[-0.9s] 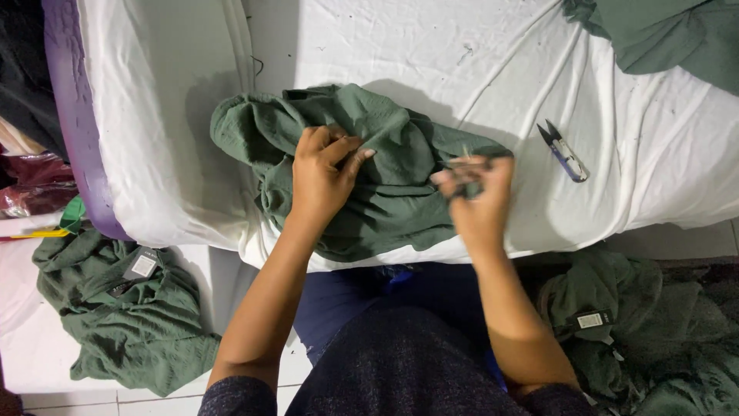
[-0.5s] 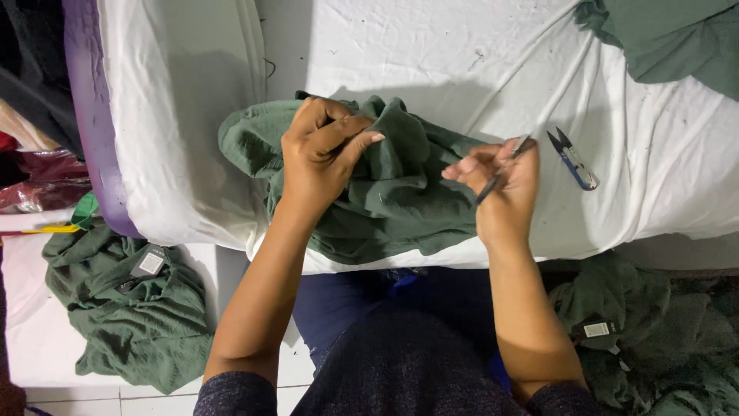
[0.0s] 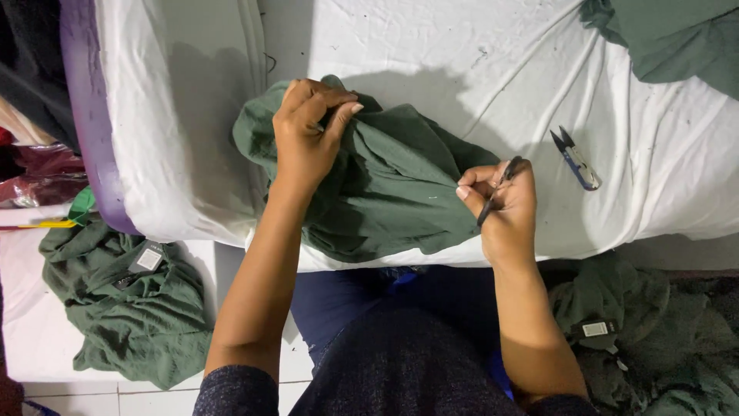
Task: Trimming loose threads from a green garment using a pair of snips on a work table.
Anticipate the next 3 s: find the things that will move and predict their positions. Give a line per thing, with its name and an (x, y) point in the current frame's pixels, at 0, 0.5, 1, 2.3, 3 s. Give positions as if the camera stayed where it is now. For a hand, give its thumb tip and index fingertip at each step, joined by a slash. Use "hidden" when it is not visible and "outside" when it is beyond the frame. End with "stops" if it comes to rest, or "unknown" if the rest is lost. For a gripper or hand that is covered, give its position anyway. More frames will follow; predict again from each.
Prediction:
black-handled scissors: (500, 188) (445, 172) (507, 167) (411, 157) (522, 152)
left hand: (359, 102)/(355, 101) (412, 212)/(403, 198) (391, 246)/(383, 250) (396, 241)/(399, 223) (348, 223)/(360, 212)
right hand: (459, 190)/(492, 181) (437, 185)/(463, 169) (476, 159)/(505, 158) (400, 162)/(422, 147) (485, 154)/(508, 159)

